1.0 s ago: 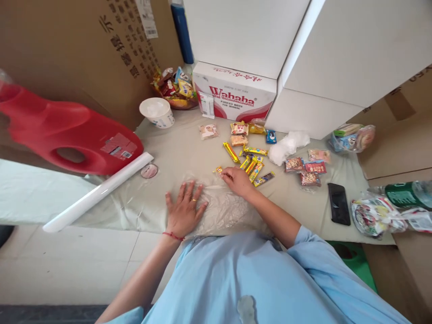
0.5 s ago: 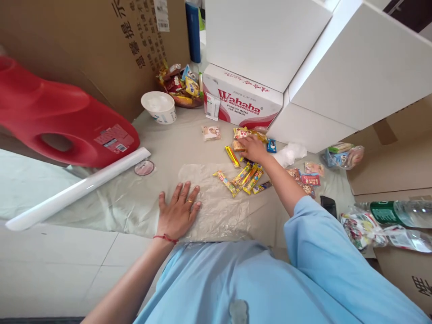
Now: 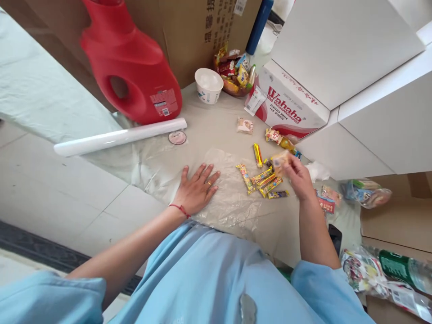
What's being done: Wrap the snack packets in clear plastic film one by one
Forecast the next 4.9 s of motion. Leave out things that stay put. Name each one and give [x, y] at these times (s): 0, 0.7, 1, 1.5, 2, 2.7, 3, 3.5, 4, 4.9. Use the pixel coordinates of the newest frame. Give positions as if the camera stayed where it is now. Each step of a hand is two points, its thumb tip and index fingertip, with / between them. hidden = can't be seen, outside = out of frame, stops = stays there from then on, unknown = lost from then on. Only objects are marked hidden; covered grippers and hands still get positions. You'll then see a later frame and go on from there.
orange biscuit packet: [280, 162] [235, 191] [231, 190] [231, 190] [231, 190] [231, 190] hidden hidden hidden hidden
blue snack packet: [297, 154] [297, 154] [295, 154] [270, 172] [230, 189] [232, 191] [231, 191] [231, 191] [227, 188] [233, 188]
clear plastic film sheet: [231, 191] [231, 191] [231, 191] [231, 191] [231, 191] [231, 191] [223, 192] [229, 185] [219, 180] [226, 177]
left hand: [215, 187]/[220, 174] [213, 186]/[219, 173] [214, 185]/[219, 173] [214, 186]/[219, 173] [214, 186]/[219, 173] [211, 187]/[215, 171] [195, 224]/[208, 207] [206, 182]/[203, 185] [196, 168]/[193, 163] [220, 195]/[232, 189]
right hand: [281, 165]/[280, 155] [238, 191]/[239, 176] [288, 157]/[297, 155] [280, 169]/[275, 165] [228, 193]/[230, 176] [234, 202]/[235, 183] [242, 234]/[241, 221] [257, 198]/[253, 199] [230, 188]/[226, 183] [234, 162]/[232, 161]

